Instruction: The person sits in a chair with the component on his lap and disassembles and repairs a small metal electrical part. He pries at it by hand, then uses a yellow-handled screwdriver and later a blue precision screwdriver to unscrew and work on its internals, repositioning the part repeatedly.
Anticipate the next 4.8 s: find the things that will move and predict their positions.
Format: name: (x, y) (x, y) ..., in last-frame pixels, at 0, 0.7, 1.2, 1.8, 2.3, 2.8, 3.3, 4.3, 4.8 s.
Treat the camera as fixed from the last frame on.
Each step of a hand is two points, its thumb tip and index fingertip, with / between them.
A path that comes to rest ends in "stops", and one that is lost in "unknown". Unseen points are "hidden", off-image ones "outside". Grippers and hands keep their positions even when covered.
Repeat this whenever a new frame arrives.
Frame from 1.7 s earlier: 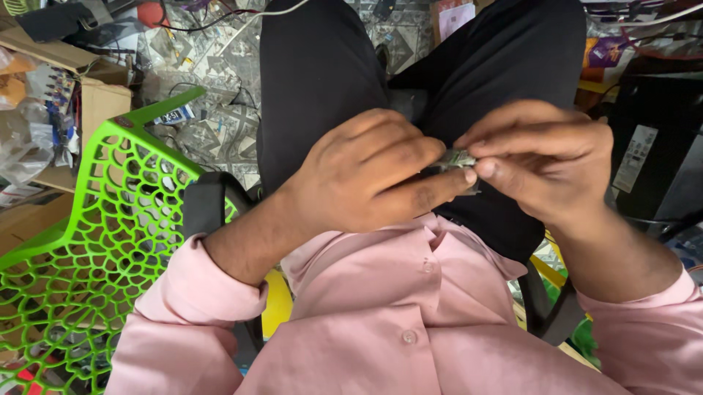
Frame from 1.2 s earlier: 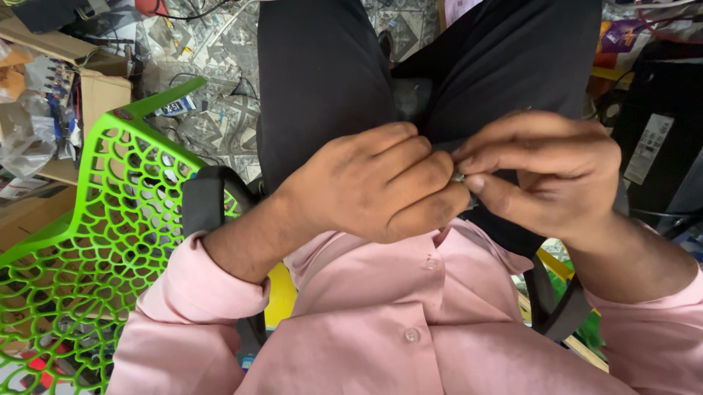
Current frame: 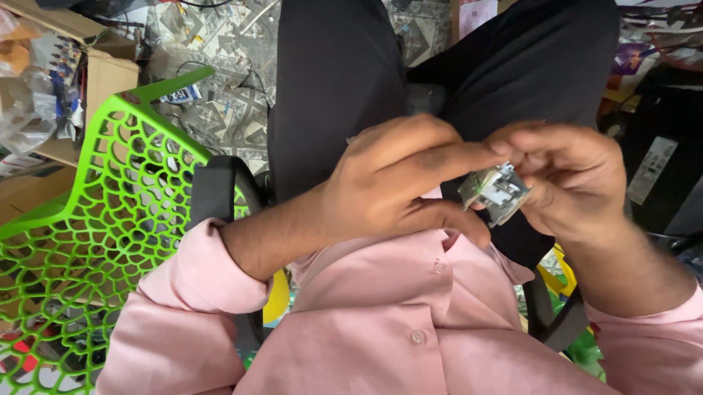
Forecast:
small metal electrical component: (495, 193) (486, 197) (485, 184) (478, 175) (470, 179) (469, 177) (475, 177) (427, 124) (436, 117)
left hand: (479, 246)/(489, 151) (469, 213)/(468, 189) (474, 207)/(469, 167) (466, 183)/(479, 109) (456, 195)/(479, 103) (453, 189)/(492, 106) (450, 186)/(495, 118) (414, 127)/(428, 103) (423, 119)/(438, 93)
right hand: (526, 190)/(516, 146) (482, 217)/(500, 168) (478, 193)/(511, 158) (480, 180)/(490, 149) (474, 181)/(485, 157) (482, 175)/(490, 155) (483, 181)/(495, 159) outside unknown

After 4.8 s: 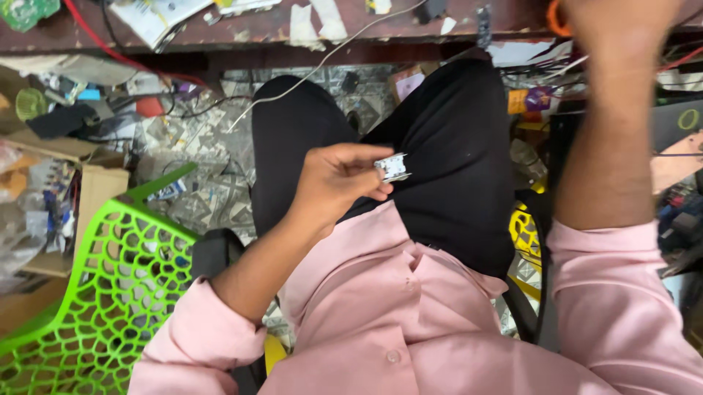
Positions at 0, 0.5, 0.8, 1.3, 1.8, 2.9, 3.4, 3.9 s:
small metal electrical component: (392, 168) (418, 180) (421, 204) (428, 242) (425, 248) (426, 242) stops
yellow-handled screwdriver: hidden hidden (499, 226) (471, 259) (459, 267) (461, 270) (460, 273) (475, 276)
left hand: (382, 172)/(389, 149) (404, 193)/(413, 162) (408, 214)/(420, 186) (416, 245)/(428, 227) (417, 247)/(429, 231) (415, 237)/(424, 225) (415, 250)/(422, 229) (420, 244)/(421, 227)

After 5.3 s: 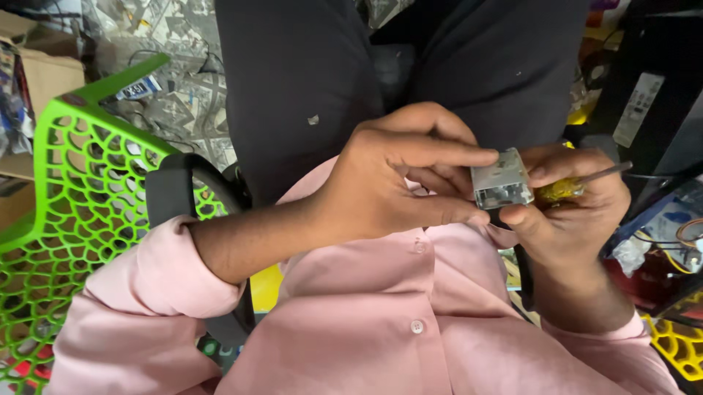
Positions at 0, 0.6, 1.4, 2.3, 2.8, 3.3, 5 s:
small metal electrical component: (501, 180) (504, 168) (494, 167) (490, 168) (490, 175) (487, 200) (424, 97)
yellow-handled screwdriver: (571, 187) (566, 167) (555, 182) (557, 186) (565, 190) (563, 181) hidden
left hand: (473, 215)/(490, 161) (482, 199)/(491, 158) (474, 195)/(478, 149) (473, 198)/(476, 150) (478, 205)/(479, 161) (471, 219)/(507, 170) (416, 112)/(401, 95)
right hand: (508, 212)/(541, 177) (515, 185)/(529, 169) (506, 192)/(522, 169) (500, 193)/(515, 172) (504, 192)/(518, 177) (510, 202)/(514, 183) unknown

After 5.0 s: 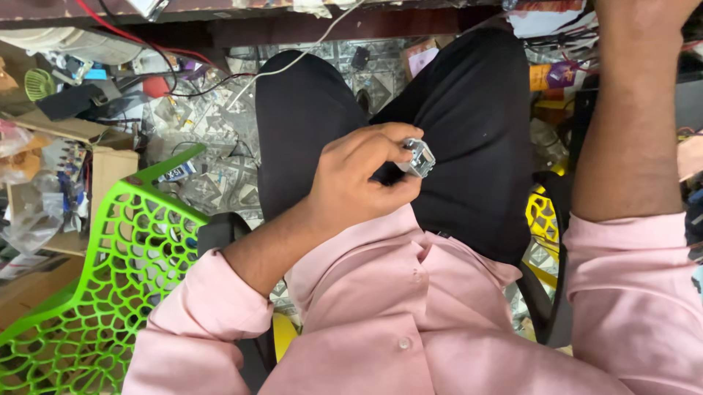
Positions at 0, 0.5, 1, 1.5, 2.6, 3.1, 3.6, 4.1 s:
small metal electrical component: (417, 158) (411, 141) (421, 167) (415, 173) (407, 179) (406, 189) stops
left hand: (413, 170)/(399, 157) (424, 165)/(407, 129) (421, 171)/(401, 171) (417, 184)/(397, 176) (418, 192)/(386, 178) (411, 218)/(383, 184) (406, 225)/(392, 180) (402, 210)/(395, 176)

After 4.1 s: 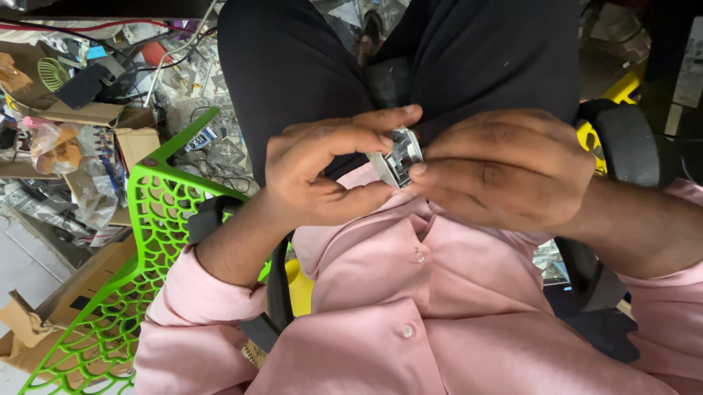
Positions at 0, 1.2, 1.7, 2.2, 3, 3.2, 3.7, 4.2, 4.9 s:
small metal electrical component: (398, 158) (386, 187) (371, 174) (395, 117) (408, 131) (406, 128) (405, 129) (413, 124) (415, 123)
blue precision screwdriver: hidden hidden hidden hidden outside outside (580, 1) (581, 65) (566, 56)
left hand: (401, 176)/(384, 141) (392, 195)/(374, 181) (384, 195)/(341, 147) (403, 159)/(373, 85) (416, 170)/(396, 97) (416, 165)/(393, 94) (411, 170)/(393, 93) (419, 166)/(400, 82) (427, 161)/(403, 83)

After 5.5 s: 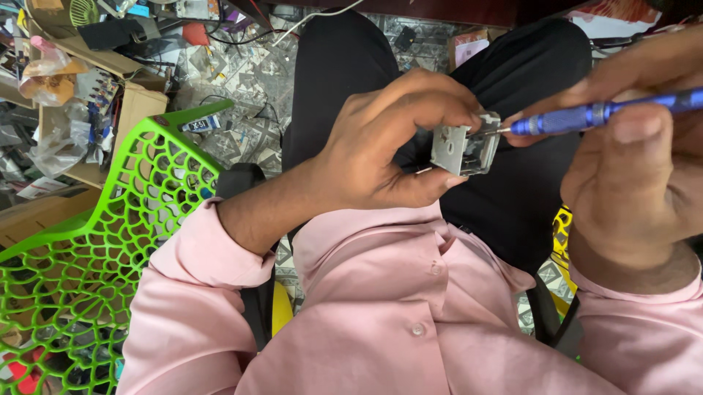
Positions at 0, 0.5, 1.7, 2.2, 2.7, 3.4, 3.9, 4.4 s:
small metal electrical component: (466, 144) (461, 146) (439, 169) (442, 171) (450, 164) (445, 146) (436, 144) (433, 141)
blue precision screwdriver: (604, 114) (593, 95) (579, 122) (579, 107) (599, 115) (579, 92) (545, 75) (539, 73)
left hand: (466, 178)/(467, 118) (458, 180)/(462, 117) (427, 195)/(438, 145) (426, 196)/(442, 144) (437, 191)/(450, 143) (445, 174)/(448, 110) (436, 173)/(437, 108) (436, 174)/(433, 109)
right hand: (646, 121)/(629, 84) (629, 85)/(656, 29) (585, 131)/(621, 61) (594, 117)/(626, 35) (646, 117)/(584, 103) (614, 87)/(640, 36) (577, 56)/(588, 20) (570, 58)/(582, 25)

